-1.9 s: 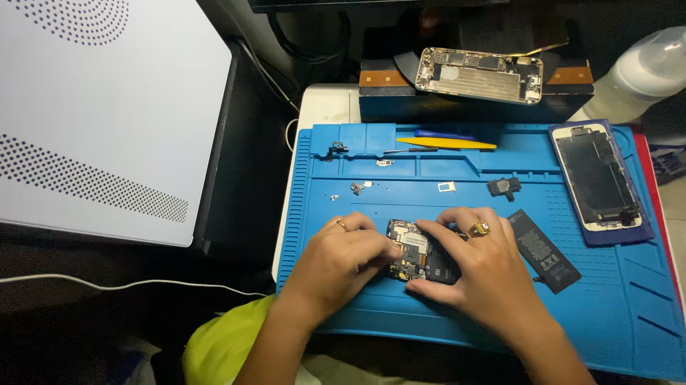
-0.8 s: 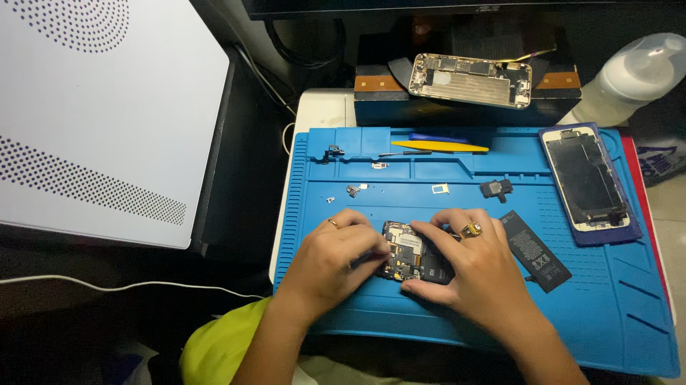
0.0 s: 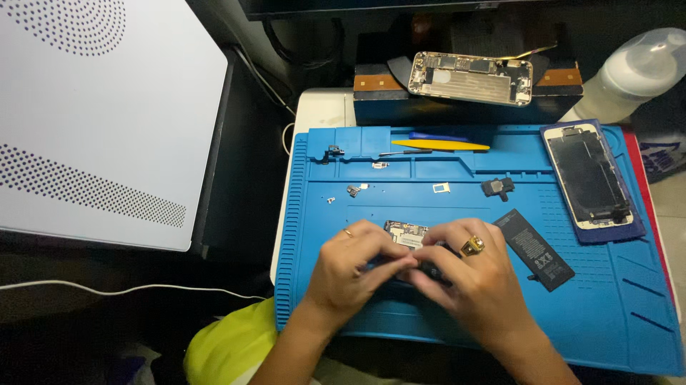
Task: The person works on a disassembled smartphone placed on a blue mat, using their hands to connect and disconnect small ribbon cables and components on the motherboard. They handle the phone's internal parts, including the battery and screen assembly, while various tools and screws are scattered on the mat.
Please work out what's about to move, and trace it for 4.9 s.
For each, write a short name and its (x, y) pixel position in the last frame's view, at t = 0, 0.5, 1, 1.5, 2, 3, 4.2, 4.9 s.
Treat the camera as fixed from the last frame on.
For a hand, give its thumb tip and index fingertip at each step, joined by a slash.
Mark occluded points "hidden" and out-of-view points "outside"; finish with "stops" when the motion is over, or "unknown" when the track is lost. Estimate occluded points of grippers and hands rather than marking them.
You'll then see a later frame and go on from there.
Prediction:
left hand: (413, 264)/(403, 258) (409, 259)/(408, 251) (355, 214)/(353, 214) (354, 230)/(355, 225) (382, 262)/(382, 254) (371, 271)/(379, 265) (376, 277)/(385, 268) (371, 275)/(378, 271)
right hand: (407, 270)/(418, 256) (413, 260)/(419, 259) (381, 220)/(382, 221) (417, 237)/(414, 219) (420, 284)/(429, 231) stops

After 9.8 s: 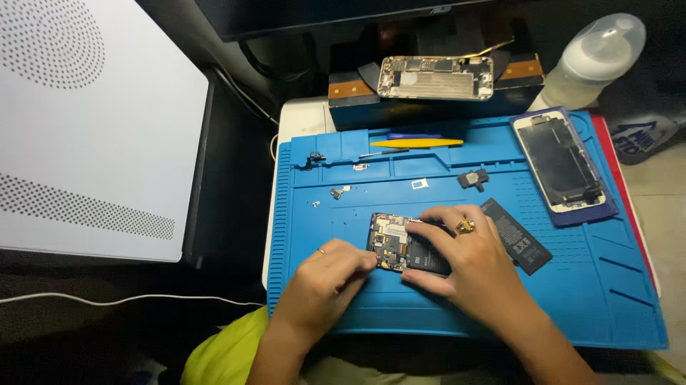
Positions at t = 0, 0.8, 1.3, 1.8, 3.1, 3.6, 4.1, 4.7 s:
left hand: (368, 271)/(372, 267) (360, 266)/(358, 261) (364, 261)/(360, 267) (364, 268)/(359, 275) (363, 262)/(369, 259) (370, 260)/(368, 267) (365, 260)/(365, 264) (365, 262)/(367, 261)

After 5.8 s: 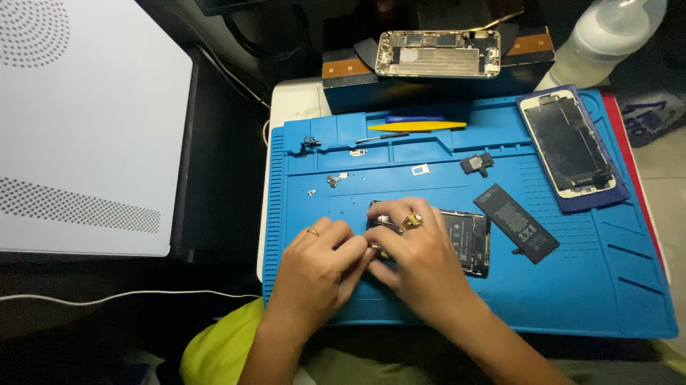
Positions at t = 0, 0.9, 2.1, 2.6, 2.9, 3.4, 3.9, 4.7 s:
right hand: (365, 255)/(369, 242) (364, 253)/(374, 252) (368, 253)/(375, 253) (368, 252)/(376, 254) (363, 254)/(373, 249) (365, 252)/(371, 251) (361, 254)/(362, 239) (375, 257)/(365, 224)

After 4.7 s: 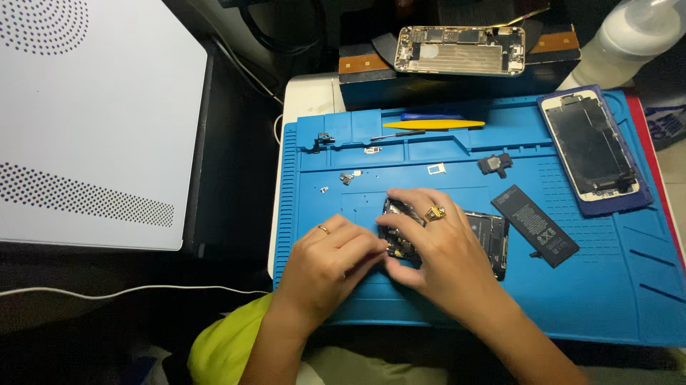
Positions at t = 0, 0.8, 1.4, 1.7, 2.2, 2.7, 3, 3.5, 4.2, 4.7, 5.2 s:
left hand: (383, 249)/(375, 251) (389, 256)/(374, 255) (389, 257)/(372, 257) (393, 257)/(372, 258) (385, 255)/(375, 253) (388, 255)/(369, 254) (380, 250)/(367, 247) (383, 248)/(373, 247) (393, 253)/(377, 254) (391, 251)/(391, 252) (364, 240)/(376, 232)
right hand: (388, 258)/(380, 224) (379, 253)/(388, 254) (382, 252)/(394, 255) (385, 260)/(388, 250) (379, 253)/(389, 253) (374, 256)/(378, 237) (377, 254)/(378, 225) (385, 254)/(376, 216) (395, 259)/(378, 203) (396, 254)/(376, 206) (420, 250)/(418, 248)

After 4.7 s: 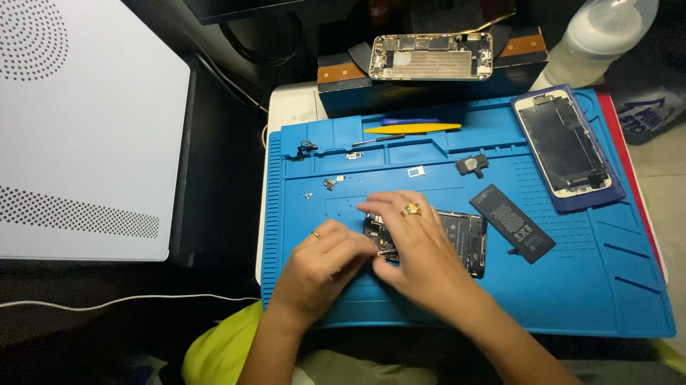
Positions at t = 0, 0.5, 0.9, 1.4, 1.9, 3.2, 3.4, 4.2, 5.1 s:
thin black plastic phone end strip: hidden (365, 227) (365, 227) (366, 227) (365, 228) (363, 213) (359, 214) (345, 210) (370, 222)
left hand: (371, 253)/(371, 253) (346, 243)/(357, 235) (361, 249)/(367, 229) (374, 257)/(380, 191) (368, 261)/(373, 193) (346, 234)/(359, 220) (341, 227)/(354, 215) (317, 217)/(322, 191) (349, 231)/(347, 205)
right hand: (379, 256)/(357, 209) (403, 251)/(401, 249) (406, 251)/(405, 252) (400, 259)/(392, 253) (409, 261)/(396, 245) (406, 233)/(391, 220) (408, 230)/(390, 209) (382, 229)/(375, 202) (387, 220)/(383, 234)

